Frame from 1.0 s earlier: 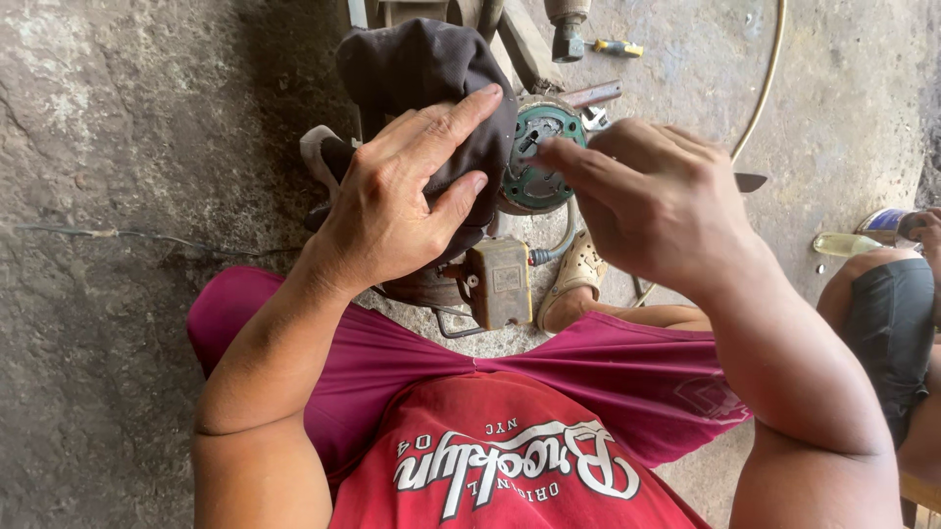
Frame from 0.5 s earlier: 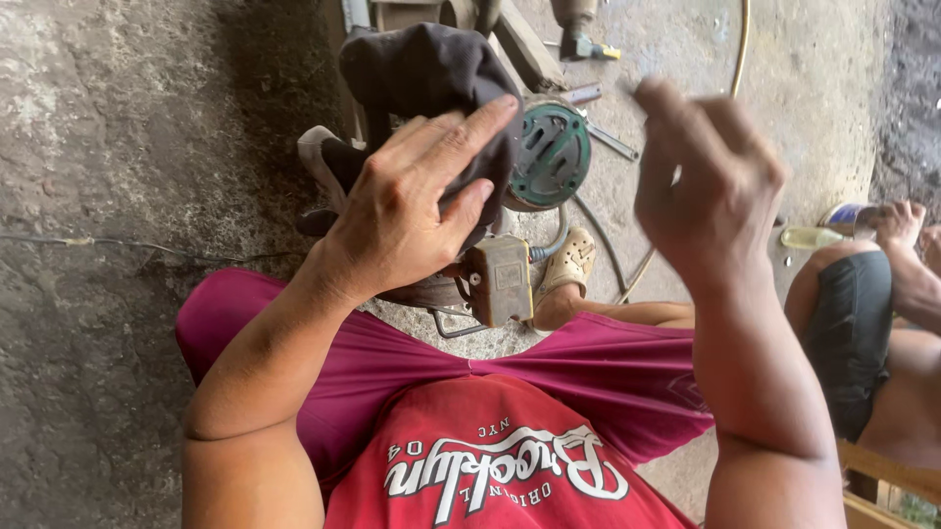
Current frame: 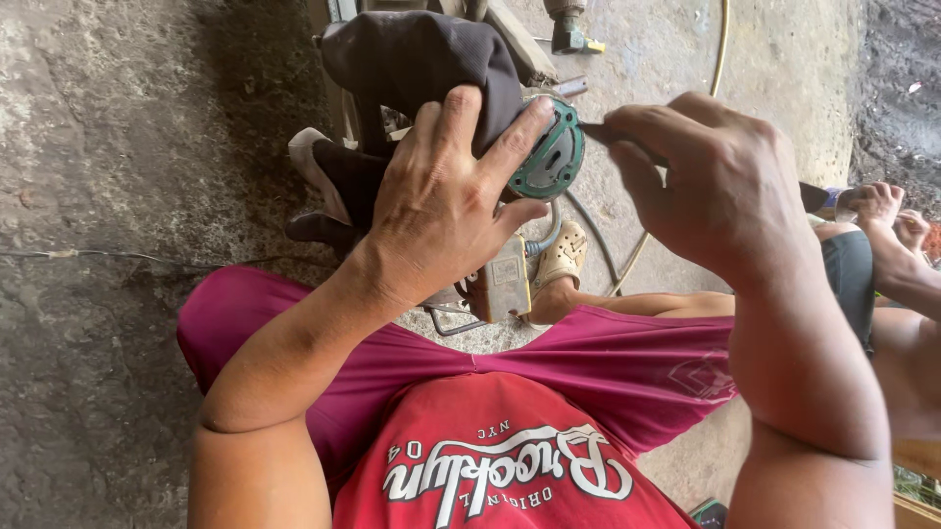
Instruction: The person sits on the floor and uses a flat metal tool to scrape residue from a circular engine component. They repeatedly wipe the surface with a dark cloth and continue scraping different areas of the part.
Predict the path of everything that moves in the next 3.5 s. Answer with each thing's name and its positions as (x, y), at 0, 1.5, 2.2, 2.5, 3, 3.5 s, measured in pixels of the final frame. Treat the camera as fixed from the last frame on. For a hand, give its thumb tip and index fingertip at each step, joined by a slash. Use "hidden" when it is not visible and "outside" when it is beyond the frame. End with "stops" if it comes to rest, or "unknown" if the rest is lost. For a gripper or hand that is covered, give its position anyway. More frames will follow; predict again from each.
flat metal scraper blade: (654, 153) (642, 152) (645, 147) (645, 146) (762, 140) (751, 151)
left hand: (539, 214)/(544, 105) (541, 213)/(529, 93) (542, 210)/(528, 97) (538, 208)/(527, 93) (536, 212)/(528, 98) (535, 212)/(534, 100)
right hand: (611, 144)/(607, 127) (598, 139)/(594, 121) (603, 134)/(578, 138) (608, 137)/(577, 134) (613, 141)/(581, 134) (615, 149)/(582, 142)

